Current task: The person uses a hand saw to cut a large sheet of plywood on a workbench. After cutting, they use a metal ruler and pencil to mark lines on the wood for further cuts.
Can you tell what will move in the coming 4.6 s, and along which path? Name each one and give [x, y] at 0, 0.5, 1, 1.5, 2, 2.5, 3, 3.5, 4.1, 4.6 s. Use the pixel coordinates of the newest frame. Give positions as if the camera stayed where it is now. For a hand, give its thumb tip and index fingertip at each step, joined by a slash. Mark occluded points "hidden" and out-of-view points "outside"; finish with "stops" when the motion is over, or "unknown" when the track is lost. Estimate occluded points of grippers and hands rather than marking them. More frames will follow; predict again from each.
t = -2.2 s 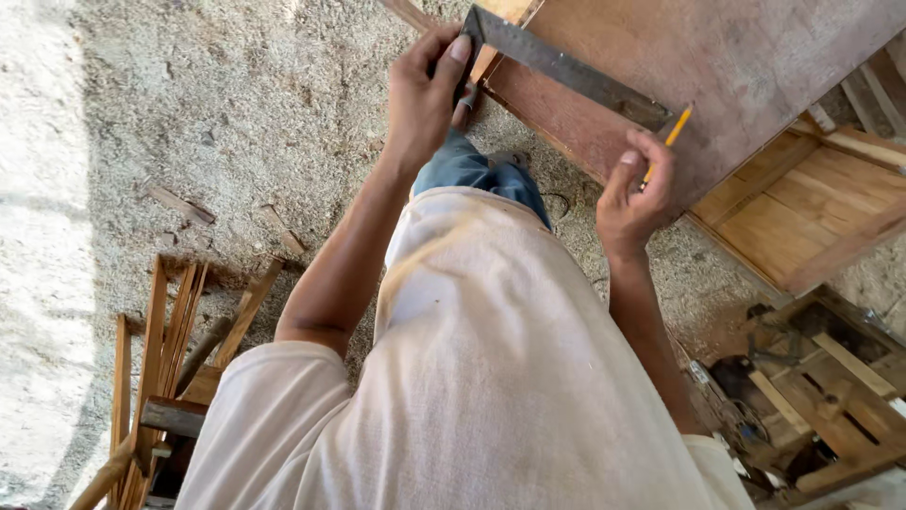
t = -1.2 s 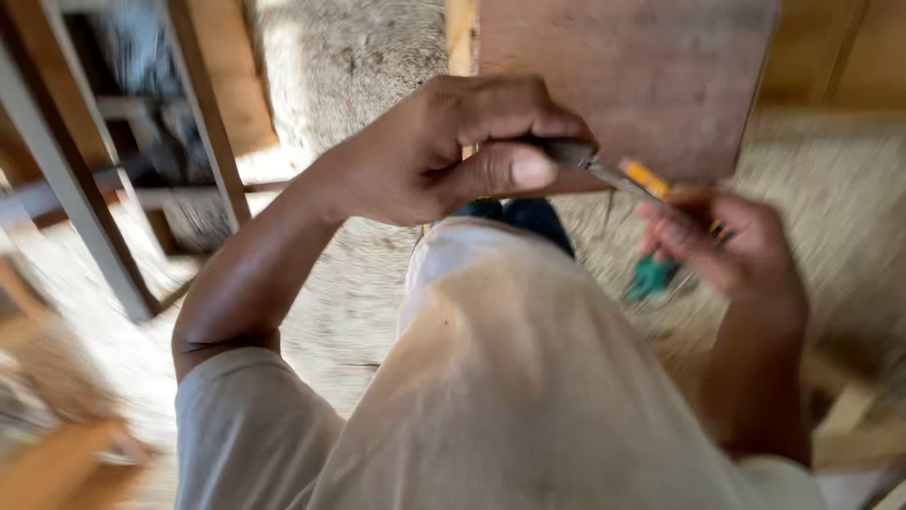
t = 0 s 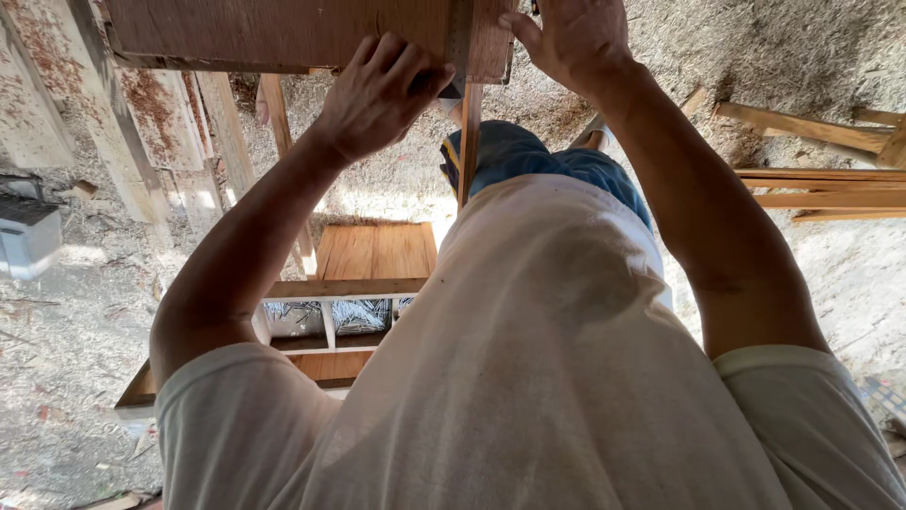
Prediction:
metal try square with black handle: [459, 42] [465, 30] [471, 15] [460, 28] [447, 30] [270, 96] hidden hidden outside outside
yellow pencil: hidden hidden hidden [496, 33] outside outside [674, 59] outside outside outside
left hand: [432, 89]/[444, 72] [442, 98]/[466, 61] [448, 94]/[464, 53] [440, 98]/[451, 62] [429, 99]/[443, 59] [247, 121]/[281, 88] unknown
right hand: [495, 27]/outside [501, 18]/outside outside [494, 18]/[487, 37] outside outside [678, 54]/[656, 38] outside outside outside

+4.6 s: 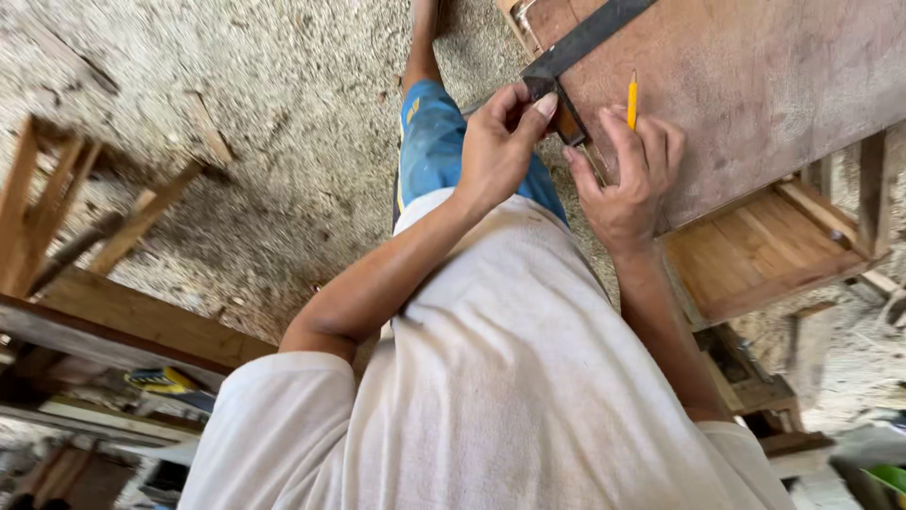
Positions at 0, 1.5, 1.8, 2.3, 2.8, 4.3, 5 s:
metal try square with black handle: [580, 45] [564, 48] [547, 60] [536, 49] outside [862, 57] [886, 62]
yellow pencil: [631, 105] [638, 51] [566, 19] [589, 11] [811, 177] [798, 160] outside
left hand: [550, 105]/[547, 108] [549, 93]/[531, 109] [552, 83]/[527, 103] [535, 79]/[515, 96] outside outside outside
right hand: [573, 154]/[605, 116] [632, 47]/[612, 48] [582, 3]/[575, 18] [591, 7]/[574, 13] [776, 169]/[813, 147] [778, 129]/[791, 131] outside

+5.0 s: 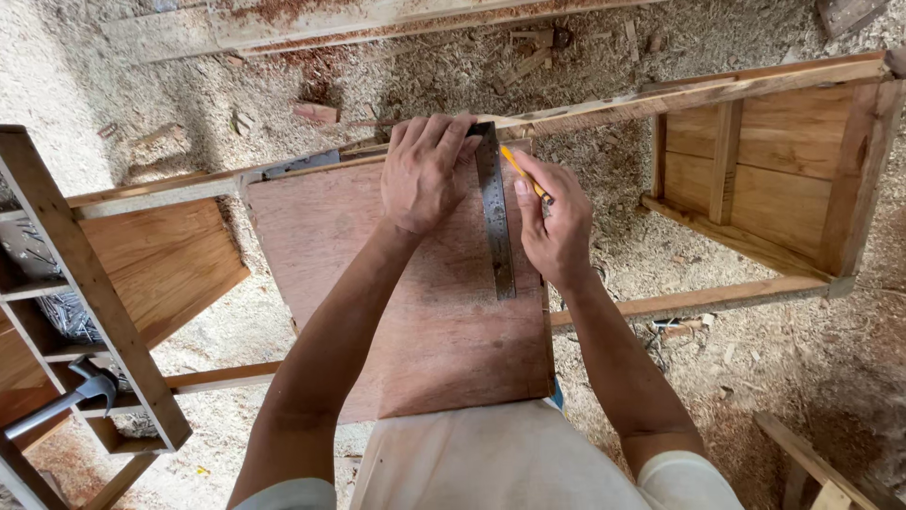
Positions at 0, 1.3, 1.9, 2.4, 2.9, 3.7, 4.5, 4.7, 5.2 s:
metal try square with black handle: [494, 205] [432, 212] [448, 179] [440, 182] [439, 180] [437, 177] [435, 198] [363, 300] [259, 298]
yellow pencil: [525, 174] [556, 114] [523, 85] [526, 77] [552, 138] [545, 138] hidden hidden [410, 392]
left hand: [474, 138]/[469, 117] [531, 227]/[509, 200] [546, 192]/[515, 171] [541, 192]/[515, 168] [546, 188]/[515, 165] [547, 183]/[516, 160] [527, 207]/[481, 216] [395, 296]/[338, 301] [315, 414]/[284, 398]
right hand: [517, 181]/[515, 157] [526, 118]/[520, 87] [505, 132]/[497, 94] [510, 125]/[503, 91] [551, 143]/[535, 138] [544, 147]/[530, 142] unknown

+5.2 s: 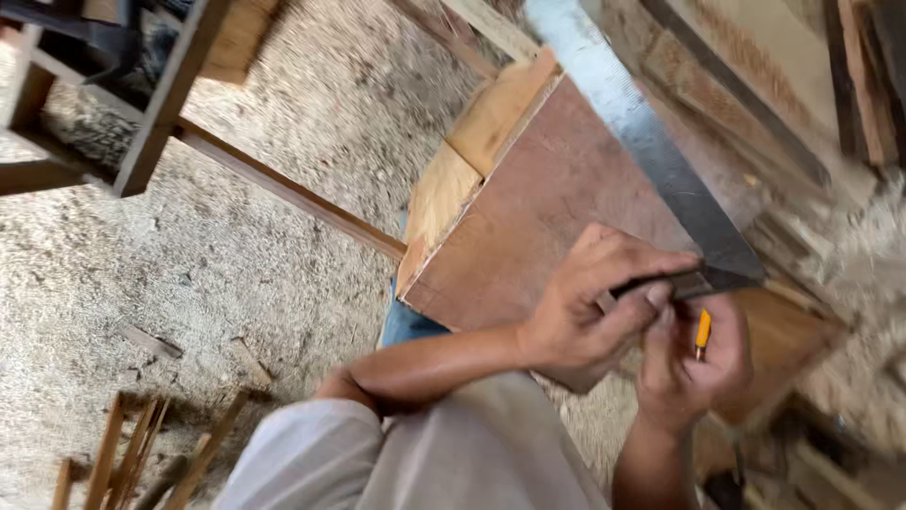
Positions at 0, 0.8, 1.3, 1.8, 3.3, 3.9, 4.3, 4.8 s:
metal try square with black handle: [658, 156] [597, 112] [589, 101] [576, 113] [606, 120] [606, 119] [586, 116] [584, 113]
yellow pencil: [702, 334] [677, 50] [679, 50] [667, 62] hidden [703, 85] [688, 66] [685, 69]
left hand: [665, 296]/[690, 263] [555, 201]/[567, 143] [560, 183]/[568, 135] [554, 174]/[551, 122] [445, 315]/[444, 338] [468, 322]/[462, 326] [576, 221]/[574, 172] [577, 213]/[569, 159]
right hand: [669, 304]/[685, 280] [665, 85]/[653, 73] [653, 84]/[651, 62] [641, 93]/[637, 79] [666, 83]/[653, 76] [664, 78]/[672, 63] [649, 86]/[662, 65] [639, 98]/[650, 75]

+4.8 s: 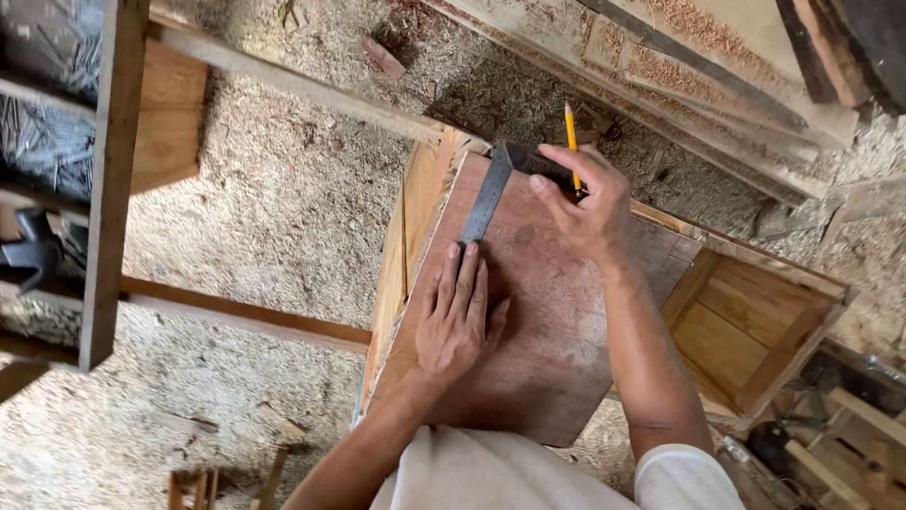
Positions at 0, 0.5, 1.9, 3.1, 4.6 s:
metal try square with black handle: [484, 205] [482, 206] [480, 206] [546, 277] [504, 215]
yellow pencil: [572, 144] [575, 141] [512, 145] [615, 363] [507, 270]
left hand: [500, 301]/[478, 256] [499, 300]/[475, 257] [498, 293]/[474, 250] [551, 447]/[531, 328] [425, 207]/[418, 204]
right hand: [533, 181]/[541, 153] [536, 177]/[549, 144] [505, 147]/[501, 148] [555, 353]/[576, 346] [471, 296]/[499, 259]

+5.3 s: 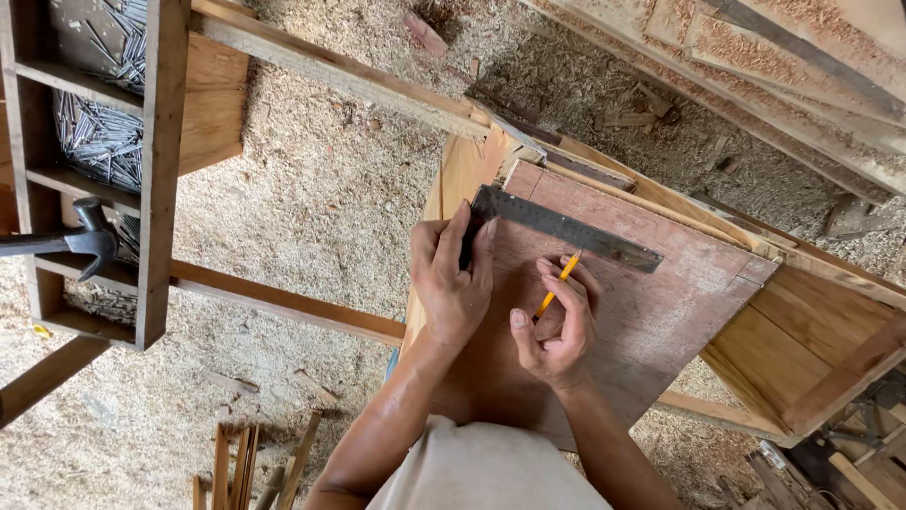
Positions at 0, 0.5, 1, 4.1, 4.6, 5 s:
metal try square with black handle: [559, 227] [562, 223] [530, 208] hidden outside hidden
yellow pencil: [556, 286] [575, 291] [558, 195] hidden hidden hidden
left hand: [487, 226]/[465, 204] [489, 221]/[466, 200] [484, 220]/[464, 197] [486, 324]/[482, 330] [380, 396]/[374, 374] [329, 414]/[330, 391]
right hand: [517, 307]/[548, 274] [538, 318]/[569, 273] [549, 196]/[537, 178] unknown

